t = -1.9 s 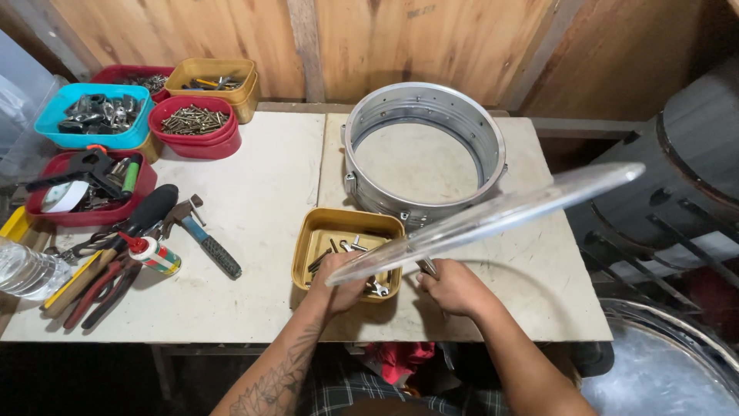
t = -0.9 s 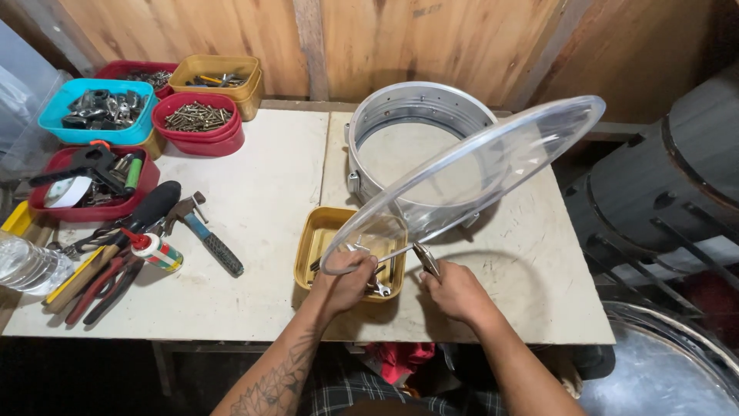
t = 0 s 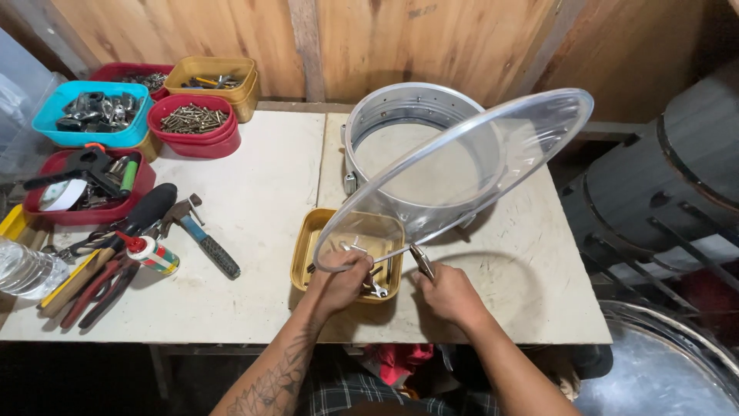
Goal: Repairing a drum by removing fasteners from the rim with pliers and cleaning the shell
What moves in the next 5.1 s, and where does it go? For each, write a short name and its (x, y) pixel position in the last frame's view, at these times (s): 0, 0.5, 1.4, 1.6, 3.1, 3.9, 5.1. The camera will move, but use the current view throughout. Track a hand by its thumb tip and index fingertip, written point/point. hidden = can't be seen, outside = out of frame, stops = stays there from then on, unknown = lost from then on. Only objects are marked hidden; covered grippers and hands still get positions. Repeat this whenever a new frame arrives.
clear drumhead with metal rim: (454, 180) (429, 159) (435, 165) (442, 168) (437, 167) (440, 170) (459, 182)
metal pliers: (424, 265) (426, 262) (427, 260) (428, 259) (434, 257) stops
right hand: (417, 277)/(426, 283) (421, 276)/(430, 285) (423, 270)/(431, 275) (420, 270)/(429, 276) (430, 268)/(440, 276) stops

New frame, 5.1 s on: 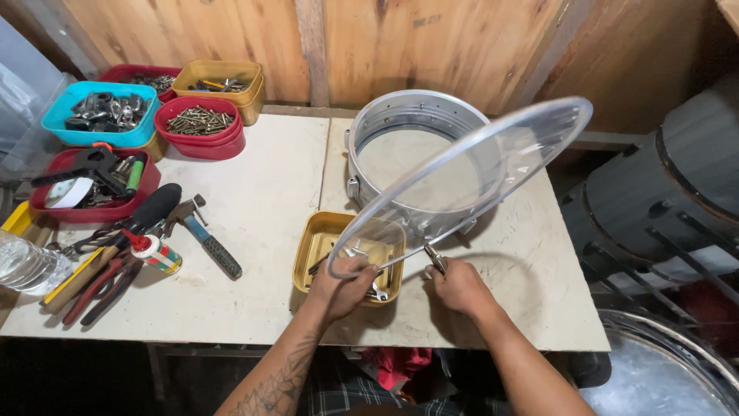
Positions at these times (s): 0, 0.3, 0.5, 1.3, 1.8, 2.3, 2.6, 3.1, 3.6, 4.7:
clear drumhead with metal rim: (461, 188) (447, 183) (434, 169) (434, 170) (436, 171) (449, 182) (446, 180) (449, 183) (427, 166) (444, 180)

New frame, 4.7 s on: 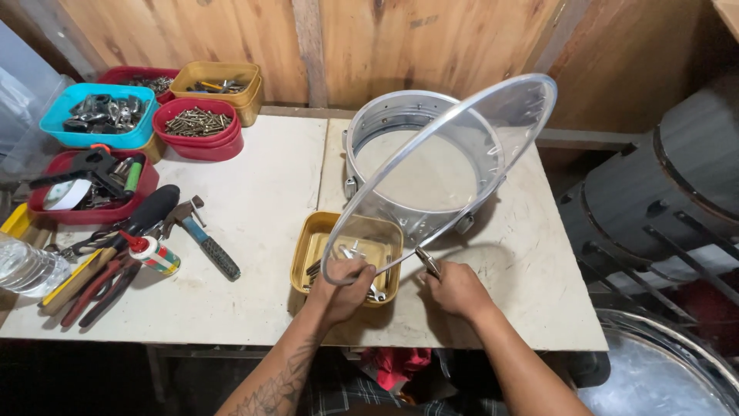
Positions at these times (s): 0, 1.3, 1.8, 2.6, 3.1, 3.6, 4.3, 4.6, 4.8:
clear drumhead with metal rim: (440, 179) (447, 188) (442, 185) (437, 181) (438, 182) (442, 187) (438, 190) (431, 191) (428, 190)

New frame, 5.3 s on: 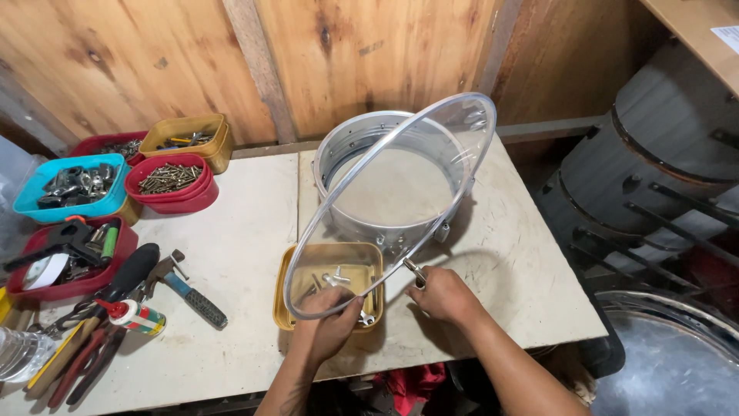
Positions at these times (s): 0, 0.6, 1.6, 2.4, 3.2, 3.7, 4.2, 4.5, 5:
clear drumhead with metal rim: (391, 206) (395, 200) (413, 204) (417, 203) (417, 199) (425, 207) (419, 201) (420, 202) (394, 192)
metal pliers: (416, 274) (417, 275) (420, 270) (425, 274) (423, 273) (425, 274) (428, 277) (428, 282) (433, 274)
right hand: (409, 290)/(418, 284) (411, 286)/(415, 293) (422, 284)/(427, 285) (421, 285)/(426, 293) (417, 286)/(430, 292) (415, 290)/(435, 296) (427, 294)/(437, 296) (430, 300)/(437, 302) (433, 290)/(438, 287)

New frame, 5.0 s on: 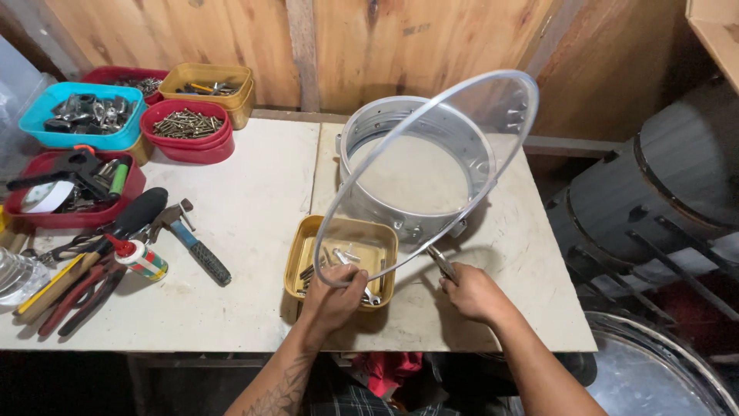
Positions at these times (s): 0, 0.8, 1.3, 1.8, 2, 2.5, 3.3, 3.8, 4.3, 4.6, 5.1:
clear drumhead with metal rim: (426, 178) (446, 193) (446, 192) (449, 196) (441, 189) (449, 191) (449, 194) (451, 195) (446, 190) (457, 199) (446, 189)
right hand: (443, 281)/(446, 280) (438, 282)/(443, 283) (435, 280)/(440, 285) (429, 281)/(441, 286) (431, 280)/(439, 287) (435, 278)/(442, 290) (434, 279)/(442, 291) (428, 283)/(441, 289) (431, 278)/(436, 292) stops

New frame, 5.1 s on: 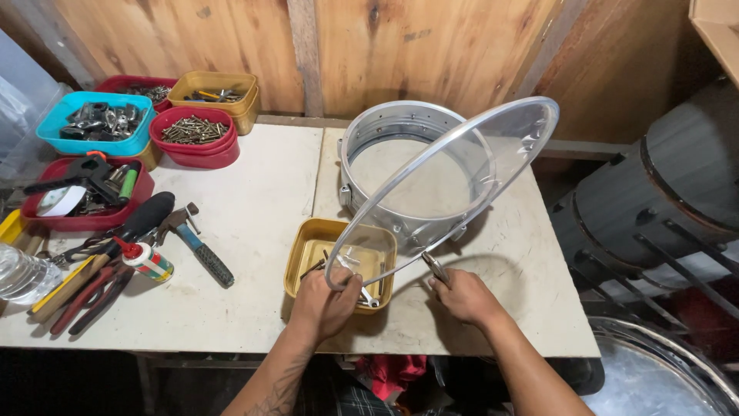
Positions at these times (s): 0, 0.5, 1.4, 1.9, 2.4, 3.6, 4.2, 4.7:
left hand: (361, 282)/(345, 298) (363, 280)/(346, 293) (374, 279)/(369, 288) (373, 278)/(367, 287) (374, 279)/(367, 288) (366, 284)/(360, 296) stops

